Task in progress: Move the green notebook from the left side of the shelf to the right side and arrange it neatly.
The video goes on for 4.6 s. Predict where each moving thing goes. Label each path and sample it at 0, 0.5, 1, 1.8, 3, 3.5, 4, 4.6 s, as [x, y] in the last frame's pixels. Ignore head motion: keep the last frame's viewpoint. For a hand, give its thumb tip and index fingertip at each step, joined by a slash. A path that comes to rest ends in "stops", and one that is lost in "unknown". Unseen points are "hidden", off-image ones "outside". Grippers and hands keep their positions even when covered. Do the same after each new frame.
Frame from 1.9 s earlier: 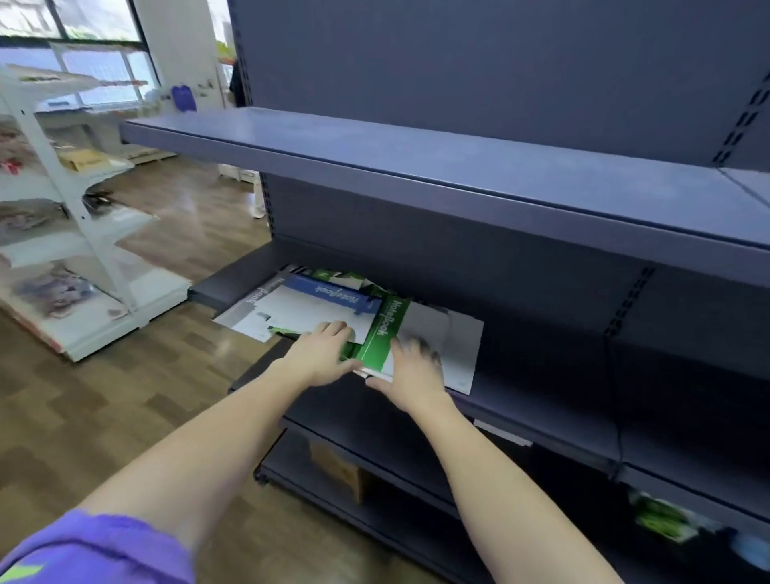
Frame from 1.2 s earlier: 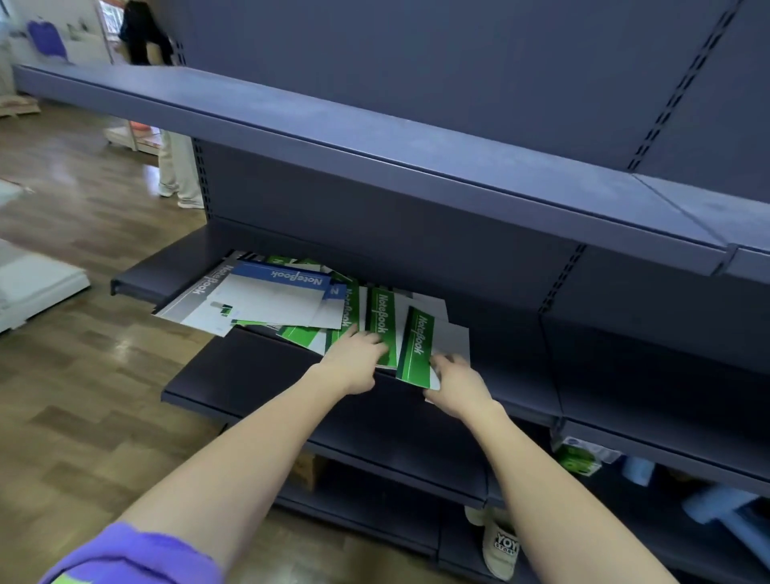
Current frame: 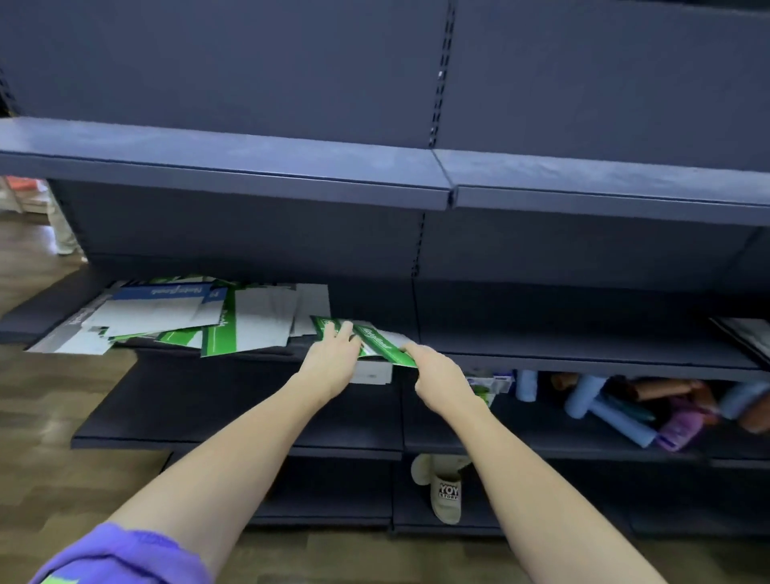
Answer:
green and white notebook: [391, 346] [650, 395] outside outside hidden hidden hidden hidden
green and white notebook: [343, 334] [546, 334] [733, 365] outside outside outside outside hidden
left hand: [332, 358]/[348, 342] [575, 381]/[599, 354] outside outside outside outside [716, 376]/[675, 355] [518, 417]/[486, 404]
right hand: [434, 375]/[402, 345] [701, 454]/[667, 397] outside outside outside outside [726, 378]/[695, 350] [549, 407]/[521, 379]

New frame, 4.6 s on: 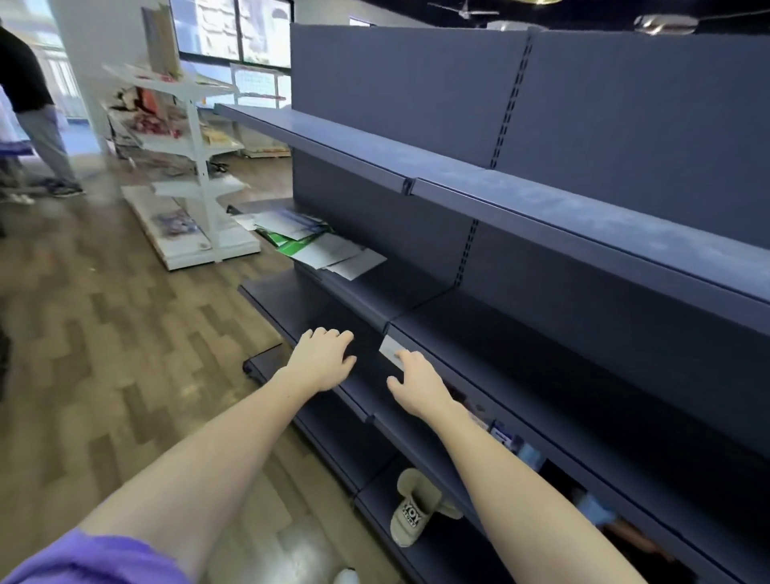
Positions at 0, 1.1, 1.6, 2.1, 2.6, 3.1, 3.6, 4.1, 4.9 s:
green and white notebook: [318, 249] [318, 249] [322, 243] [323, 242] [350, 266] [355, 272] [353, 276] [431, 366] outside
green and white notebook: hidden hidden hidden hidden [306, 234] [313, 245] [302, 243] [361, 307] [658, 545]
left hand: [353, 356]/[347, 339] [296, 268]/[309, 251] [303, 250]/[309, 248] [300, 243]/[300, 244] [310, 269]/[320, 264] [316, 274]/[324, 259] [304, 253]/[322, 233] [370, 309]/[384, 301] [639, 499]/[672, 495]
right hand: [391, 377]/[398, 353] [334, 267]/[338, 264] [319, 260]/[327, 254] [327, 242]/[324, 244] [348, 271]/[354, 272] [344, 279]/[353, 275] [345, 287]/[350, 280] [427, 401]/[439, 382] outside

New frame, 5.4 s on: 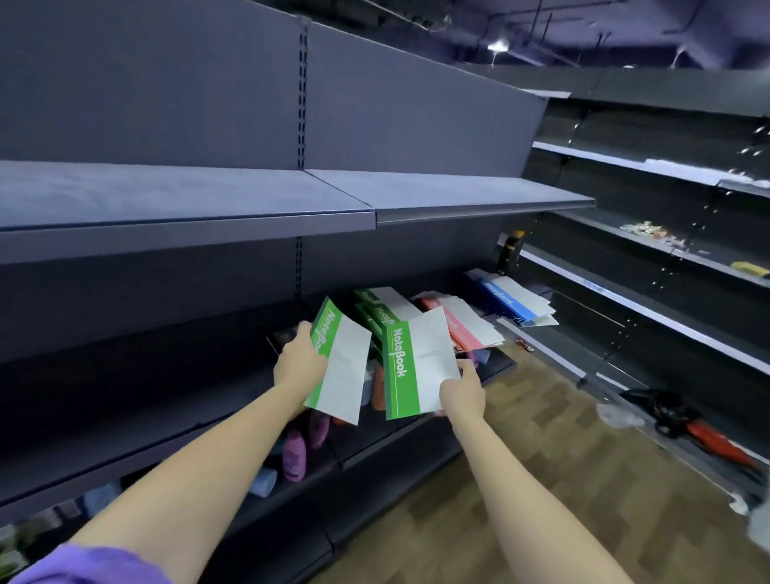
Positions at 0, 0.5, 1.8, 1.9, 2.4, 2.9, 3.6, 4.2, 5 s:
green and white notebook: [420, 364] [414, 325] hidden hidden hidden hidden hidden hidden hidden
green and white notebook: [340, 361] [362, 335] [408, 321] stops
left hand: [309, 358]/[311, 335] [350, 327]/[348, 312] [180, 419]/[152, 399] [99, 464]/[64, 441] outside unknown
right hand: [454, 391]/[449, 366] [440, 334]/[437, 327] [245, 387]/[233, 367] [178, 418]/[166, 395] outside outside outside outside outside

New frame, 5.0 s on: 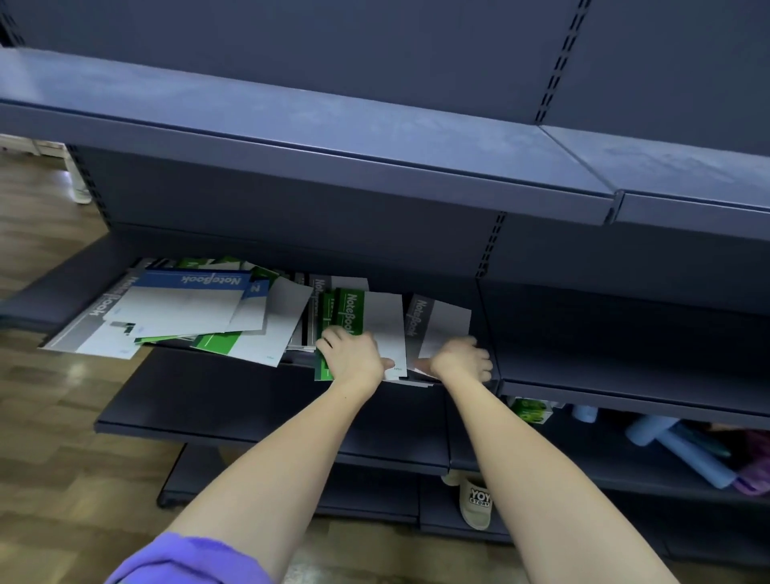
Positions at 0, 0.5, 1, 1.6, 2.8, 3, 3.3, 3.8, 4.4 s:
gray and white notebook: [436, 331] [443, 337] [479, 350] [694, 428] outside outside outside outside outside
green and white notebook: [369, 331] [378, 328] [424, 344] [610, 393] outside outside outside outside outside
green and white notebook: [328, 318] [344, 334] stops
left hand: [393, 362]/[361, 352] [357, 346]/[355, 323] [393, 345]/[394, 314] [606, 402]/[611, 368] outside outside outside outside outside
right hand: [422, 369]/[470, 353] [428, 371]/[472, 359] [499, 382]/[499, 367] outside outside outside outside outside outside

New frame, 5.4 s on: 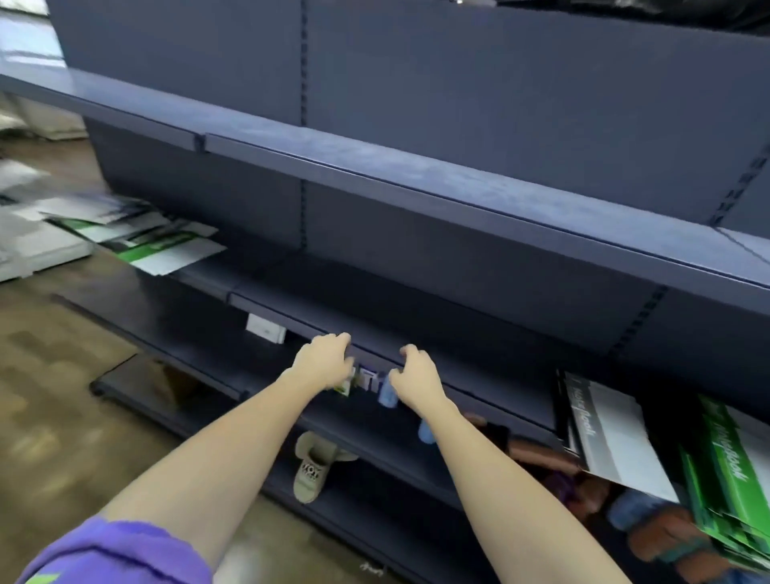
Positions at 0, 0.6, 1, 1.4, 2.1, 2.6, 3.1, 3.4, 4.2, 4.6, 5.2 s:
green and white notebook: [172, 252] [172, 252] [172, 252] [195, 259] [203, 270] [204, 267] [266, 313] [338, 376] [579, 443] [690, 475] outside
green and white notebook: hidden hidden hidden [154, 234] [162, 243] [164, 237] [227, 283] [297, 329] [516, 384] [616, 406] [725, 437]
left hand: [351, 357]/[344, 346] [164, 301]/[161, 291] [119, 256]/[119, 250] [138, 251]/[144, 245] [149, 252]/[157, 244] [147, 242]/[157, 240] [209, 279]/[232, 258] [276, 321]/[296, 303] [484, 367]/[502, 352] [577, 382]/[594, 363] [685, 409]/[688, 393]
right hand: [396, 369]/[402, 351] [209, 315]/[207, 302] [160, 268]/[162, 259] [172, 259]/[184, 263] [178, 273]/[212, 279] [195, 274]/[203, 271] [257, 335]/[263, 327] [335, 416]/[344, 406] [602, 509]/[611, 502] [718, 536]/[727, 529] outside

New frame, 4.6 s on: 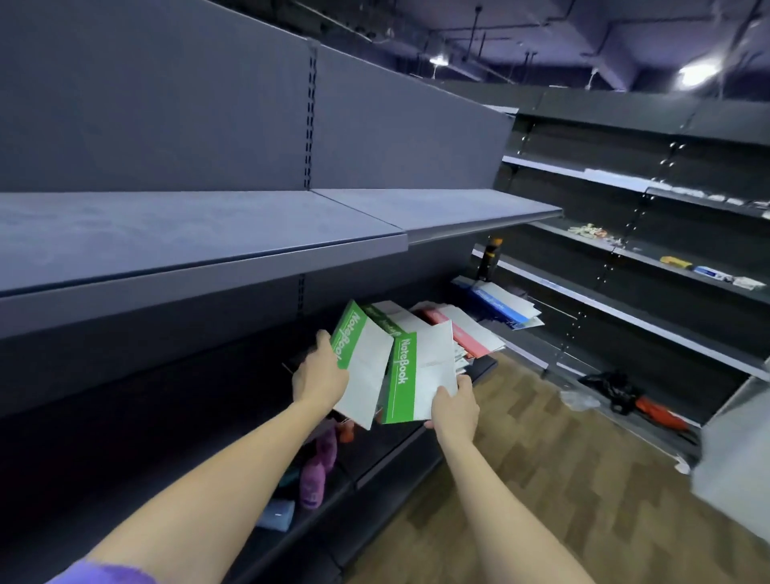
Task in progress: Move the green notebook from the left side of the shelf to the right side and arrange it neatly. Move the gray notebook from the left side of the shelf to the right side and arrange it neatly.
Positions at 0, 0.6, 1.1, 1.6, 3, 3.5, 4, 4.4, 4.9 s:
green and white notebook: [421, 373] [429, 340] [426, 360] hidden hidden hidden hidden hidden hidden
green and white notebook: [361, 364] [402, 329] [409, 332] [416, 330] hidden hidden hidden hidden hidden
left hand: [327, 369]/[325, 343] [380, 328]/[375, 317] [389, 346]/[375, 342] [395, 335]/[378, 330] unknown
right hand: [449, 393]/[446, 385] [454, 339]/[454, 333] [442, 335]/[442, 327] [426, 329]/[419, 321] outside unknown

